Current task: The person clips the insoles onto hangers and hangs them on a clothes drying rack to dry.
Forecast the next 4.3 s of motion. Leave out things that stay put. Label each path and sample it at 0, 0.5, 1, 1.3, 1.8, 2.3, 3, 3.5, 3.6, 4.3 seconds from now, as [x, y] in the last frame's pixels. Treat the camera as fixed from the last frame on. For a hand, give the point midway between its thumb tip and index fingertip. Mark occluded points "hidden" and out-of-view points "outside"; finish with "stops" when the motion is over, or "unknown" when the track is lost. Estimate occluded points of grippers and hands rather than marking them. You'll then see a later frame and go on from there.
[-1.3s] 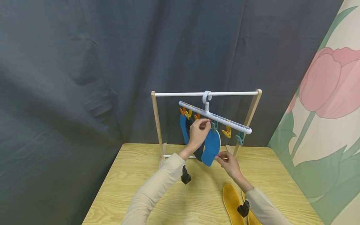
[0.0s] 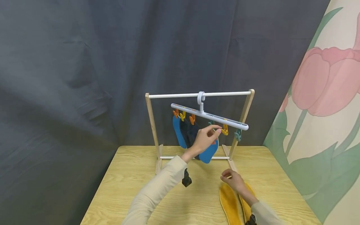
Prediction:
right hand: [226, 177] [228, 182] [228, 185] [229, 186] [230, 189] [230, 191] [230, 193] [231, 193] [230, 192] [229, 191]

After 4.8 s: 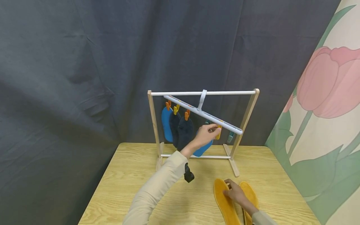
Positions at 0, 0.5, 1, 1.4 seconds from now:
yellow insole: [226, 203] [223, 200] [219, 197] [216, 190]
right hand: [227, 187] [223, 181] [220, 177] [219, 172]

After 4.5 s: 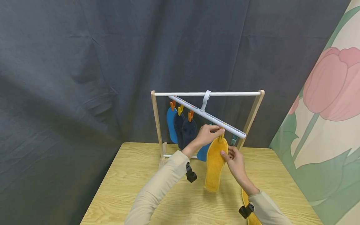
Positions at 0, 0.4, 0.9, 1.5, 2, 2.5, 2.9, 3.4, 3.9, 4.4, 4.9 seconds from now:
yellow insole: [215, 164] [216, 164] [216, 164] [216, 164] [215, 164] [216, 163] [216, 161] [218, 157] [221, 155] [222, 159] [222, 159]
left hand: [228, 130] [228, 130] [228, 131] [228, 130] [228, 130] [228, 130] [228, 131] [227, 129] [223, 128] [227, 128] [239, 135]
right hand: [227, 149] [227, 149] [227, 149] [228, 151] [227, 153] [227, 154] [228, 155] [228, 158] [229, 162] [233, 167] [241, 177]

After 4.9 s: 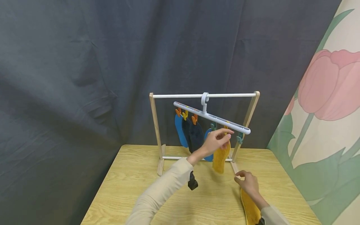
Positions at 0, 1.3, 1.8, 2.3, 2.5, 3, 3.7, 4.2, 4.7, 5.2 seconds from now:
yellow insole: [250, 208] [249, 208] [246, 207] [243, 206] [243, 204] [240, 200] [236, 194] [233, 190] [232, 186] [231, 179]
left hand: [236, 135] [242, 139] [242, 140] [242, 139] [243, 139] [243, 140] [241, 138] stops
right hand: [240, 177] [248, 193] [246, 192] [246, 190] [244, 187] [240, 179] [237, 174] [236, 172] [237, 169] [240, 165]

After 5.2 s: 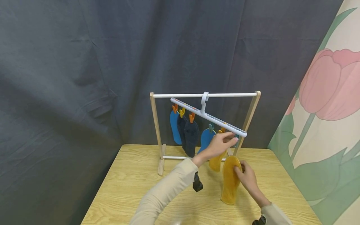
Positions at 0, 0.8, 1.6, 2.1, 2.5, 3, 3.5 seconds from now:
yellow insole: [231, 179] [230, 174] [230, 172] [229, 170] [229, 169] [229, 167] hidden
right hand: [240, 165] [240, 161] [240, 159] [240, 158] [240, 157] [240, 154] unknown

